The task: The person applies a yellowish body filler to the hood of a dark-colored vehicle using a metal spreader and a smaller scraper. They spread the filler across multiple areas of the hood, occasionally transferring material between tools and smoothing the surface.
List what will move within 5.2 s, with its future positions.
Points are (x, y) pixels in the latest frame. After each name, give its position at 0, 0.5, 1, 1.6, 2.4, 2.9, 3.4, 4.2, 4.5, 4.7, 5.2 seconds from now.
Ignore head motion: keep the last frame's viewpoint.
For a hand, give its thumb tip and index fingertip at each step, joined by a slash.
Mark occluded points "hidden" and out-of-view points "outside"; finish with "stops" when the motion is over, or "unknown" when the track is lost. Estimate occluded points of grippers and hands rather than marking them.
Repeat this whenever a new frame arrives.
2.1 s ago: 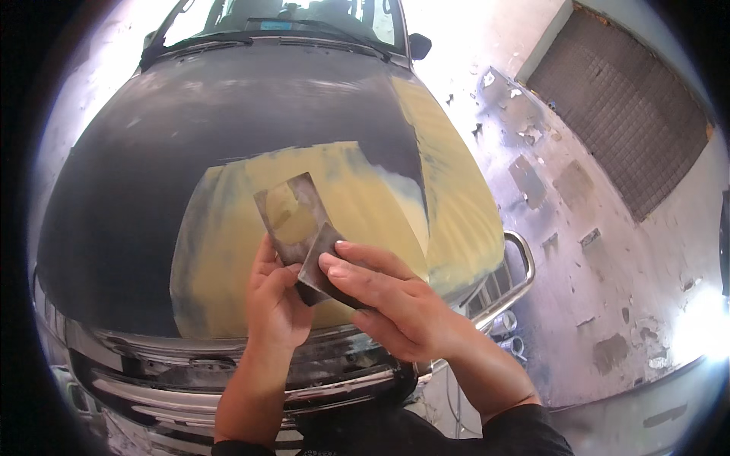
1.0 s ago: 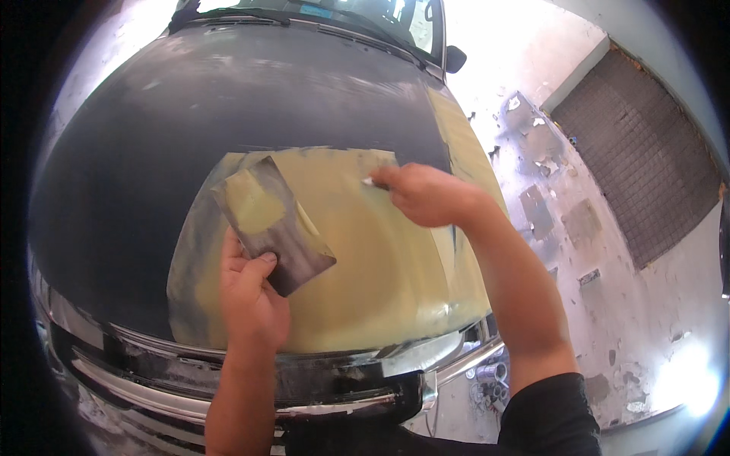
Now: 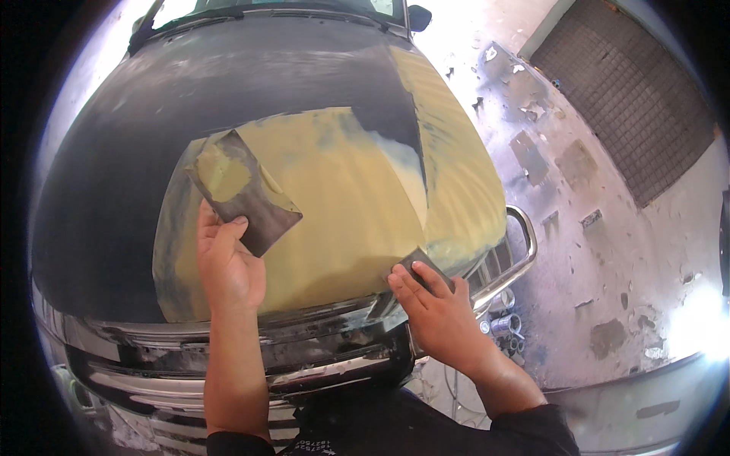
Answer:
metal spreader with blob of yellow filler: (243, 193) (267, 196) (242, 192) (236, 196) (242, 195) (239, 194) (239, 195) (229, 195) (232, 192) (265, 201) (321, 185)
small dark metal scraper: (420, 277) (356, 185) (375, 114) (350, 132) (371, 106) (378, 141) (405, 190) (448, 243) (462, 258) (470, 261) (444, 175)
left hand: (240, 220)/(229, 179) (270, 229)/(248, 180) (246, 221)/(219, 182) (242, 226)/(219, 186) (244, 225)/(222, 186) (241, 225)/(221, 184) (238, 222)/(217, 183) (228, 221)/(208, 184) (230, 219)/(211, 181) (263, 232)/(245, 186) (317, 234)/(300, 173)
right hand: (419, 310)/(398, 277) (369, 234)/(332, 198) (387, 121)/(372, 104) (363, 132)/(351, 124) (379, 108)/(369, 103) (391, 146)/(377, 139) (421, 200)/(402, 186) (452, 268)/(432, 247) (465, 284)/(443, 267) (469, 292)/(454, 264) (450, 204)/(440, 169)

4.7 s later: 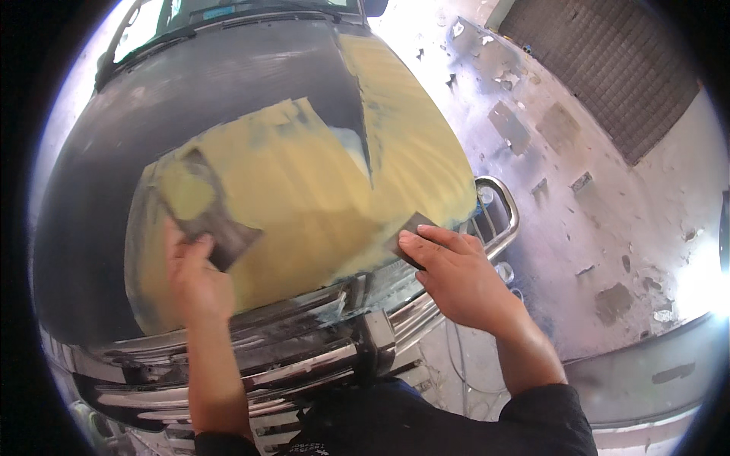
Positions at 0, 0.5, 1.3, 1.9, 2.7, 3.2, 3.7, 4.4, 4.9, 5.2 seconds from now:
metal spreader with blob of yellow filler: (205, 210) (239, 186) (216, 206) (211, 206) (212, 207) (215, 204) (215, 204) (215, 204) (217, 205) (221, 204)
small dark metal scraper: (422, 241) (379, 151) (308, 135) (399, 229) (395, 209) (391, 224) (389, 232) (400, 247) (384, 253) (401, 226)
left hand: (206, 239)/(188, 199) (240, 234)/(220, 178) (218, 232)/(199, 199) stops
right hand: (427, 275)/(402, 246) (393, 181)/(373, 146) (322, 136)/(309, 134) (413, 256)/(381, 239) (413, 234)/(385, 217) (408, 250)/(378, 229) (402, 264)/(372, 238) (406, 279)/(384, 253) (385, 287)/(369, 251) (403, 255)/(391, 219)

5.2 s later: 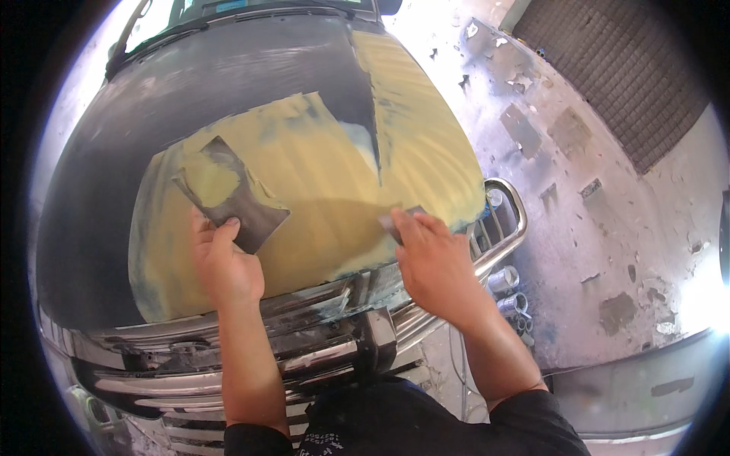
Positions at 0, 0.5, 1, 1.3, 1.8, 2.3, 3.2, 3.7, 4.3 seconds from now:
metal spreader with blob of yellow filler: (229, 195) (258, 194) (257, 193) (230, 196) stops
small dark metal scraper: (408, 225) (396, 206) (354, 201) (375, 107) (330, 89) (326, 88) (317, 126) (321, 102) (369, 157)
left hand: (232, 223)/(211, 188) (264, 225)/(236, 183) (262, 225)/(236, 184) (236, 223)/(208, 186) (238, 234)/(211, 197) (240, 229)/(214, 191) stops
right hand: (409, 254)/(399, 217) (407, 240)/(387, 205) (359, 233)/(326, 207) (386, 116)/(373, 99) (337, 90)/(328, 86) (334, 90)/(325, 87) (333, 124)/(319, 121) (330, 103)/(318, 99) (388, 165)/(362, 156)

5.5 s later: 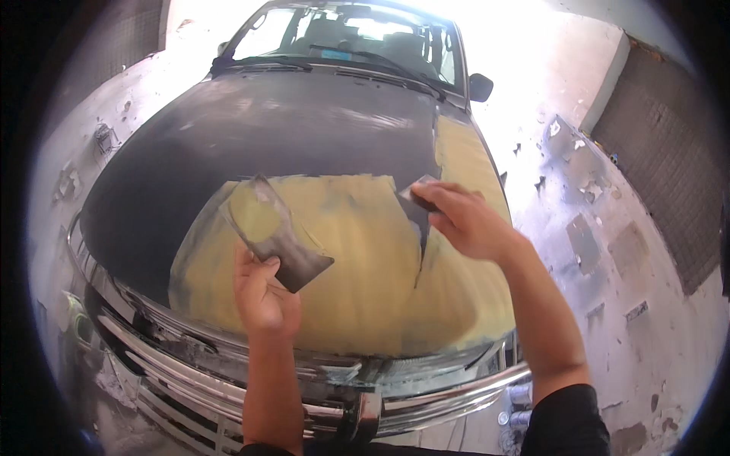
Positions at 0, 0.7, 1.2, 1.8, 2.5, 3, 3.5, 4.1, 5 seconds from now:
metal spreader with blob of yellow filler: (275, 234) (271, 246) (273, 244) (269, 244) (270, 242) (278, 245) (341, 254) (310, 259) (310, 262)
small dark metal scraper: (424, 194) (382, 207) (394, 178) (428, 245) (439, 273) (457, 263) (426, 261) (444, 269) (446, 274)
left hand: (274, 264)/(265, 220) (268, 273)/(251, 237) (271, 273)/(251, 236) (269, 271)/(252, 236) (271, 268)/(254, 231) (284, 275)/(265, 240) (347, 288)/(320, 241) (314, 288)/(288, 252) (315, 290)/(290, 253)
right hand: (437, 217)/(420, 189) (401, 217)/(378, 209) (408, 189)/(390, 175) (442, 265)/(420, 248) (449, 292)/(425, 279) (467, 293)/(446, 272) (430, 299)/(409, 280) (455, 292)/(426, 283) (455, 297)/(430, 289)

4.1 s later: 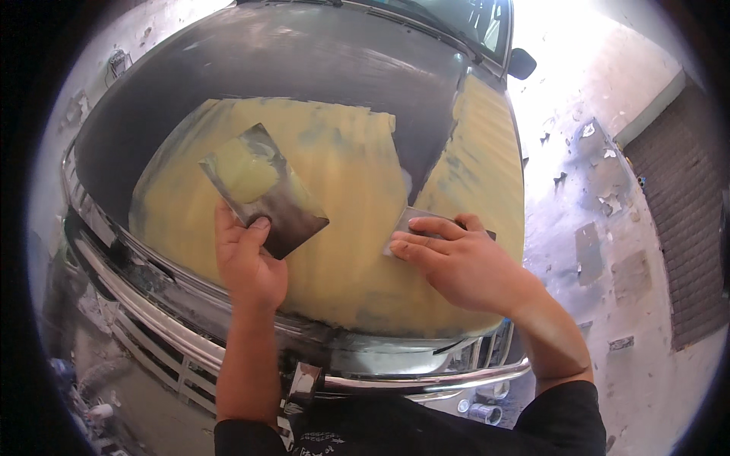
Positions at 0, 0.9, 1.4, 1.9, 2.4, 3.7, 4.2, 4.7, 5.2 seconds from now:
metal spreader with blob of yellow filler: (263, 190) (261, 193) (264, 192) (263, 192) (264, 197) (247, 192) (246, 197) stops
small dark metal scraper: (428, 235) (428, 242) (422, 226) (435, 200) (407, 165) (412, 115) (390, 127) (421, 168) (382, 116)
left hand: (260, 225)/(242, 178) (260, 228)/(242, 179) (263, 228)/(243, 181) (262, 230)/(241, 181) (263, 237)/(241, 186) (250, 224)/(229, 185) stops
right hand: (435, 266)/(401, 246) (433, 273)/(405, 255) (433, 259)/(404, 240) (453, 226)/(426, 206) (428, 187)/(404, 168) (423, 130)/(406, 109) (401, 132)/(390, 124) (435, 184)/(416, 168) (394, 119)/(385, 111)

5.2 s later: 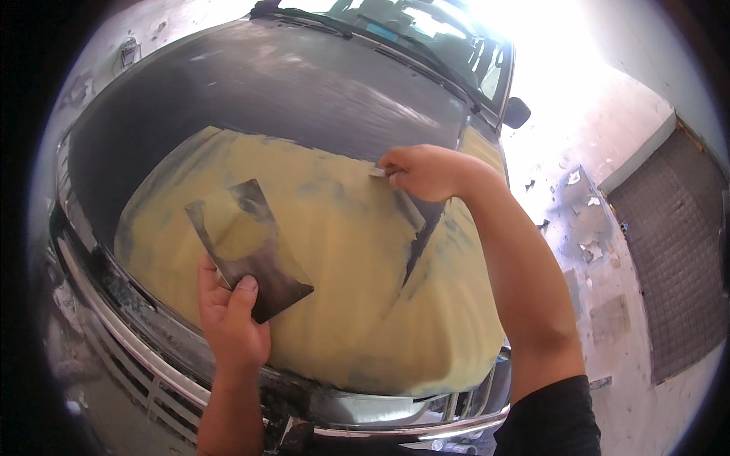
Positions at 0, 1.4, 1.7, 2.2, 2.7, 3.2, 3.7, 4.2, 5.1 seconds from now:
small dark metal scraper: (388, 172) (437, 274) (436, 279) (437, 282) (438, 286) (437, 294) (439, 260) (440, 250) (440, 259)
left hand: (247, 283)/(227, 238) (239, 281)/(217, 236) stops
right hand: (400, 178)/(390, 167) (446, 300)/(420, 281) (442, 305)/(419, 287) (438, 311)/(418, 295) (438, 311)/(416, 294) (443, 318)/(417, 297) (449, 283)/(429, 264) (449, 277)/(429, 255) (449, 288)/(429, 265)

